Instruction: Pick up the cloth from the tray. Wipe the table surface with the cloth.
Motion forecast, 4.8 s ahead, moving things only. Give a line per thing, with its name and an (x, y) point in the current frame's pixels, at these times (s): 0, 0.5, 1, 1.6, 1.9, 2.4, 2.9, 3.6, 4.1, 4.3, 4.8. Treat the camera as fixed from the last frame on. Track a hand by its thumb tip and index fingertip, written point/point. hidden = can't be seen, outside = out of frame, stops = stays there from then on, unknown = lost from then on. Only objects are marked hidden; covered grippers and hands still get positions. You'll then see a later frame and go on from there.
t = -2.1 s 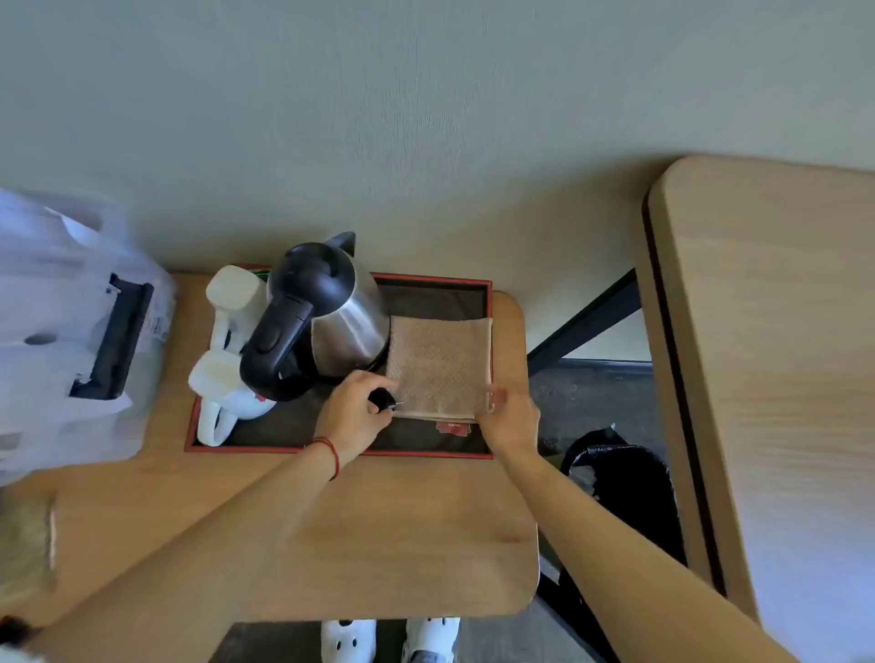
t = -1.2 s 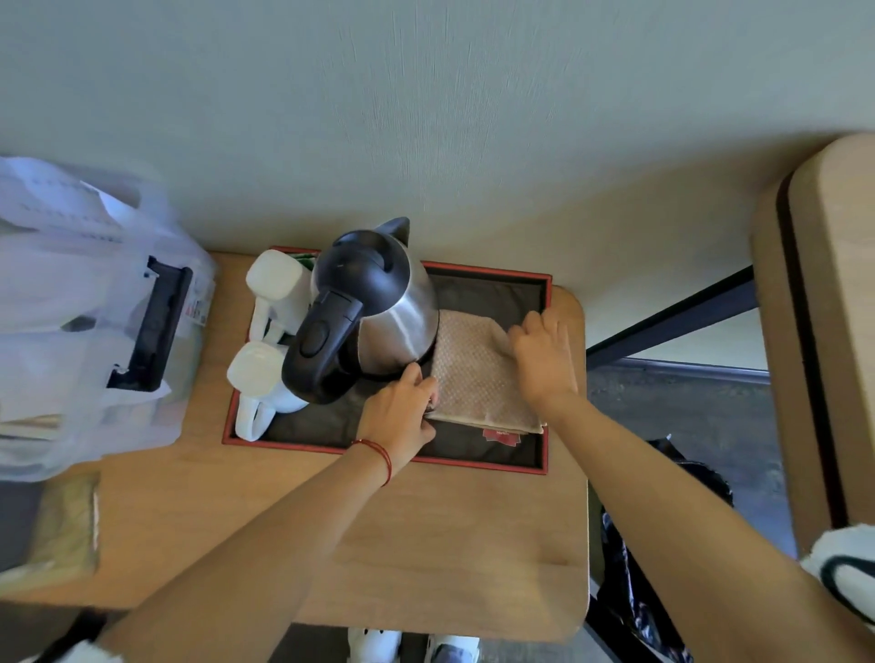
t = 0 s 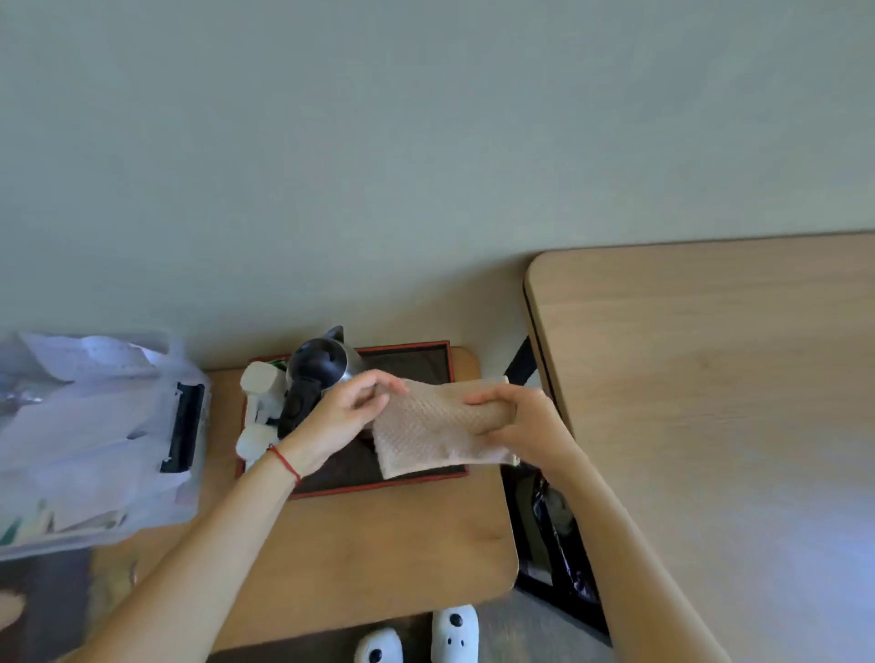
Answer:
beige cloth: (440, 427) (765, 486) outside outside outside outside outside outside outside outside outside
left hand: (392, 396)/(412, 390) (694, 488)/(672, 452) outside outside outside outside outside outside outside outside outside
right hand: (484, 443)/(463, 404) (853, 511)/(842, 481) outside outside outside outside outside outside outside outside outside

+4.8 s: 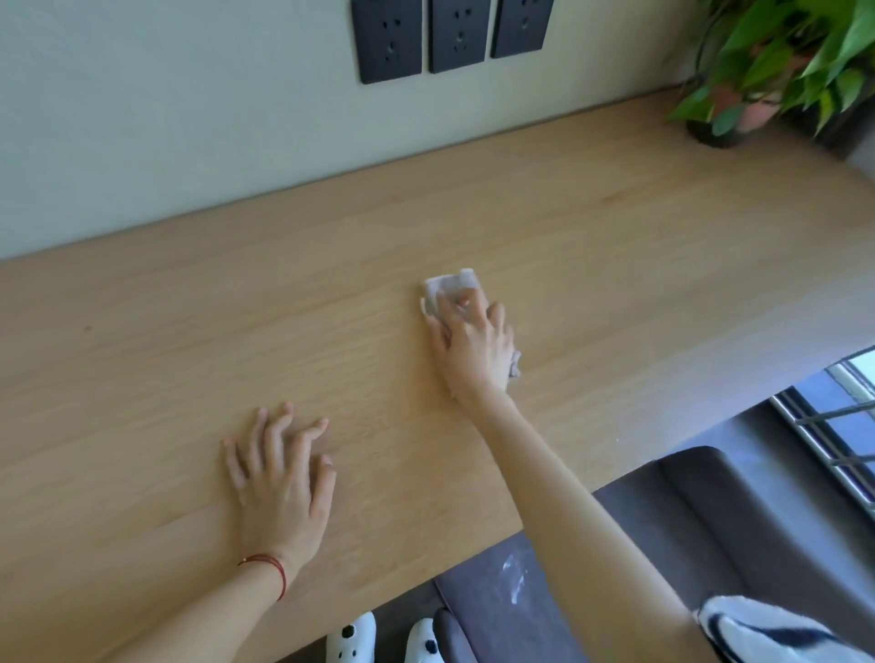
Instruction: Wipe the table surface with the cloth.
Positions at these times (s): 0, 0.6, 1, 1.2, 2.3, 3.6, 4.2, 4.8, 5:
beige cloth: (465, 317) (531, 284) (503, 295) (470, 243) (487, 395) (597, 368) (588, 328) (599, 356) (648, 344)
left hand: (323, 459)/(318, 439) (327, 456)/(321, 440) (325, 460)/(315, 445) (327, 460)/(315, 442) (285, 468)/(289, 426) (423, 433)/(403, 396) (428, 434)/(401, 399) (486, 406)/(474, 370) (491, 407)/(472, 371)
right hand: (435, 314)/(444, 301) (509, 282)/(508, 279) (491, 298)/(489, 287) (455, 243)/(456, 236) (469, 393)/(457, 367) (573, 372)/(566, 355) (564, 331)/(560, 323) (593, 362)/(574, 353) (657, 360)/(629, 343)

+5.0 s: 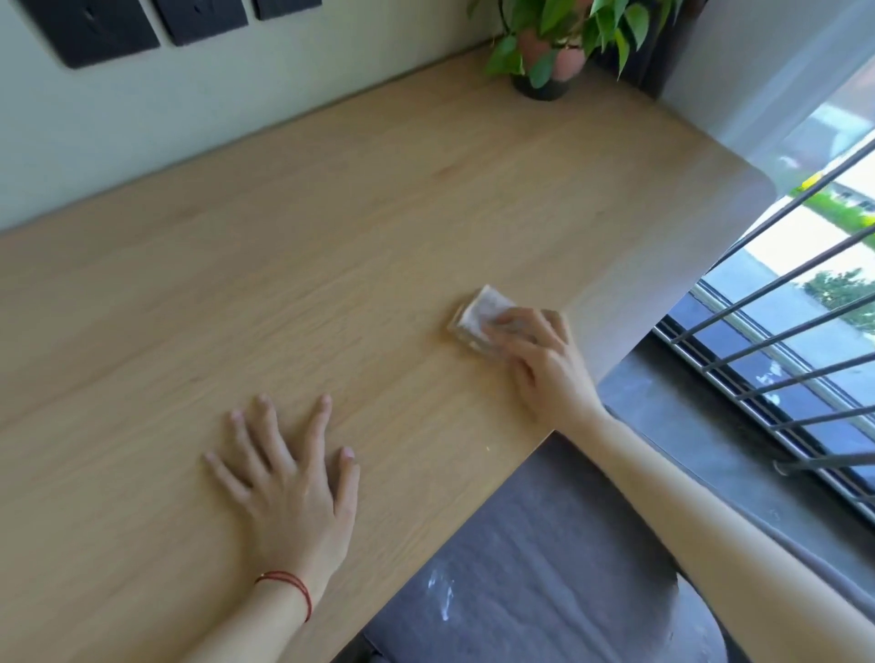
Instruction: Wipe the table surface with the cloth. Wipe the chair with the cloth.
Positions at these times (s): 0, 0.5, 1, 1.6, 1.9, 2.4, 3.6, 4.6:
beige cloth: (503, 331) (421, 290) (426, 203) (421, 338) (507, 357) (456, 574) (458, 635) (475, 607)
left hand: (342, 452)/(318, 409) (342, 455)/(320, 415) (341, 448)/(321, 407) (337, 449)/(322, 407) (332, 450)/(323, 401) (306, 613)/(336, 566) outside outside
right hand: (515, 346)/(484, 334) (423, 302)/(403, 292) (418, 209)/(402, 202) (420, 357)/(385, 341) (518, 377)/(484, 358) (454, 586)/(429, 550) (454, 642)/(424, 624) (472, 616)/(443, 591)

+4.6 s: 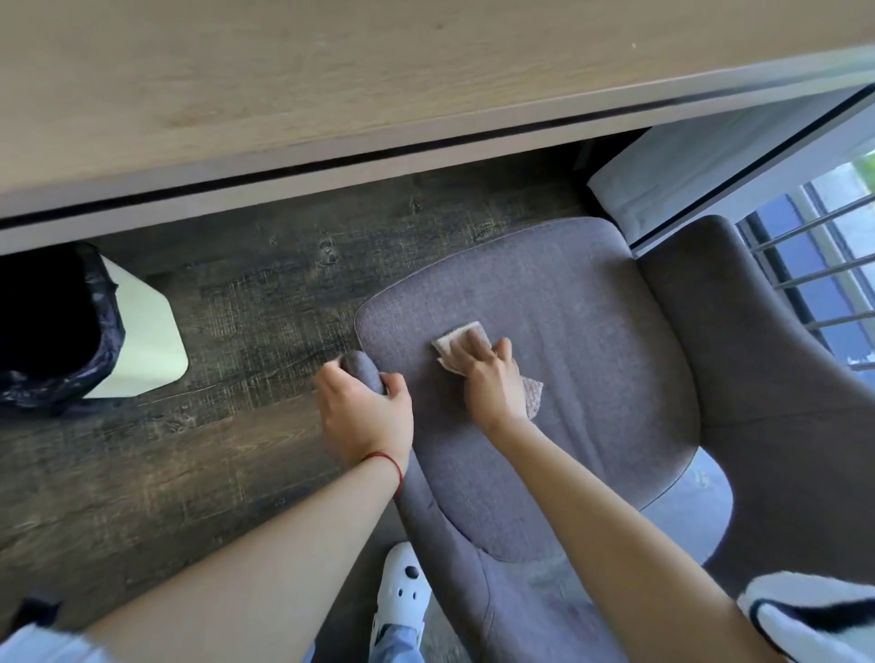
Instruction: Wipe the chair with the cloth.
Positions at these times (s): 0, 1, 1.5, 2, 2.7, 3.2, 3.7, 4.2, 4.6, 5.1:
beige cloth: (481, 366) (456, 407) (448, 361) (433, 390) (432, 410) (445, 451) outside outside outside outside
left hand: (385, 372)/(347, 365) (384, 374)/(346, 365) (386, 374)/(346, 364) (384, 374)/(345, 364) (382, 372)/(345, 367) (393, 378)/(343, 375) outside/(706, 658) outside outside outside
right hand: (476, 371)/(453, 341) (449, 403)/(448, 385) (444, 366)/(425, 330) (420, 392)/(407, 364) (428, 412)/(418, 393) (441, 437)/(429, 425) outside outside outside outside

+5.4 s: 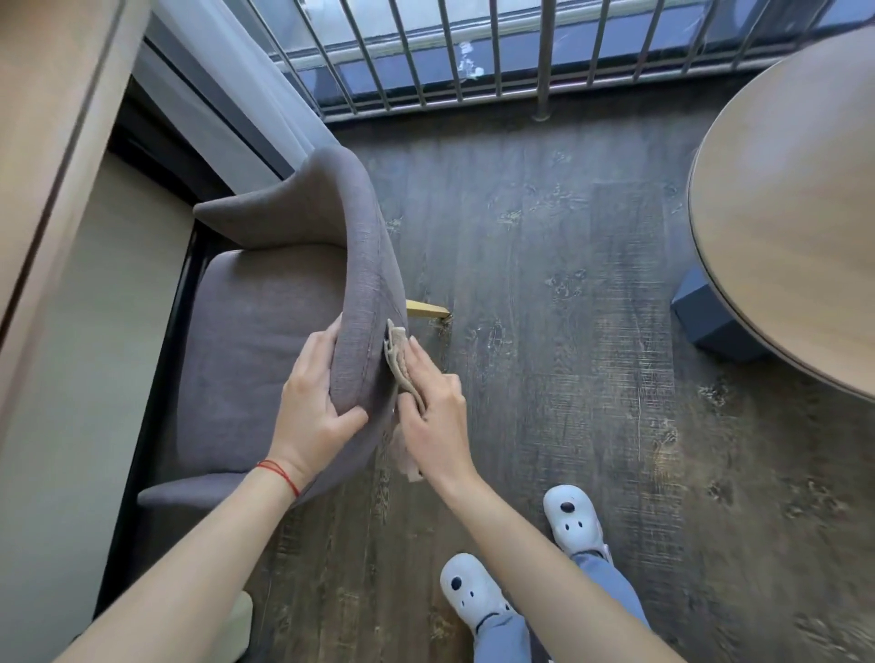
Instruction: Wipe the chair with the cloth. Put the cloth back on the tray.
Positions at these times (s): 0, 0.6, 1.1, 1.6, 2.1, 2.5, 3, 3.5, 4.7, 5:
beige cloth: (403, 383) (390, 365) (396, 363) (389, 306) (397, 417) (405, 313) (413, 266) outside hidden hidden
right hand: (409, 392)/(401, 333) (376, 409)/(367, 332) (399, 365)/(395, 315) (391, 346)/(388, 268) (397, 439)/(385, 368) (414, 309)/(397, 267) (411, 254)/(381, 215) unknown

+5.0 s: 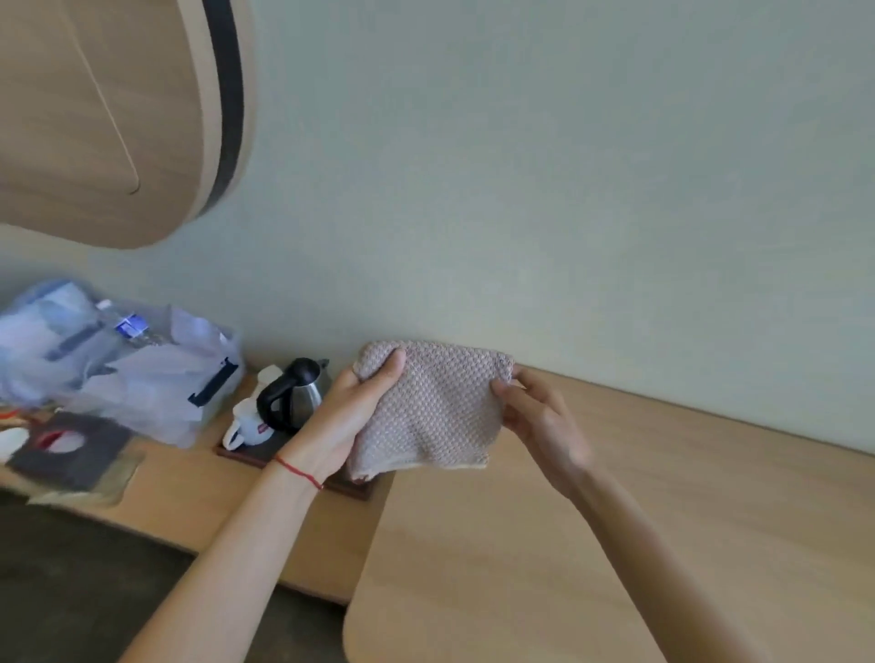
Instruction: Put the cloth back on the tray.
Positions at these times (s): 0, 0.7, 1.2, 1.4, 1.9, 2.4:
beige cloth: (431, 406) (338, 342) (347, 422) (355, 427) stops
left hand: (410, 356)/(420, 363) (317, 339)/(321, 312) (327, 431)/(342, 400) (339, 433)/(349, 411) (343, 439)/(349, 423) (347, 421)/(350, 413)
right hand: (492, 386)/(477, 382) (371, 349)/(379, 326) (363, 427)/(368, 404) (357, 423)/(364, 410) (375, 443)/(383, 419) (376, 434)/(375, 422)

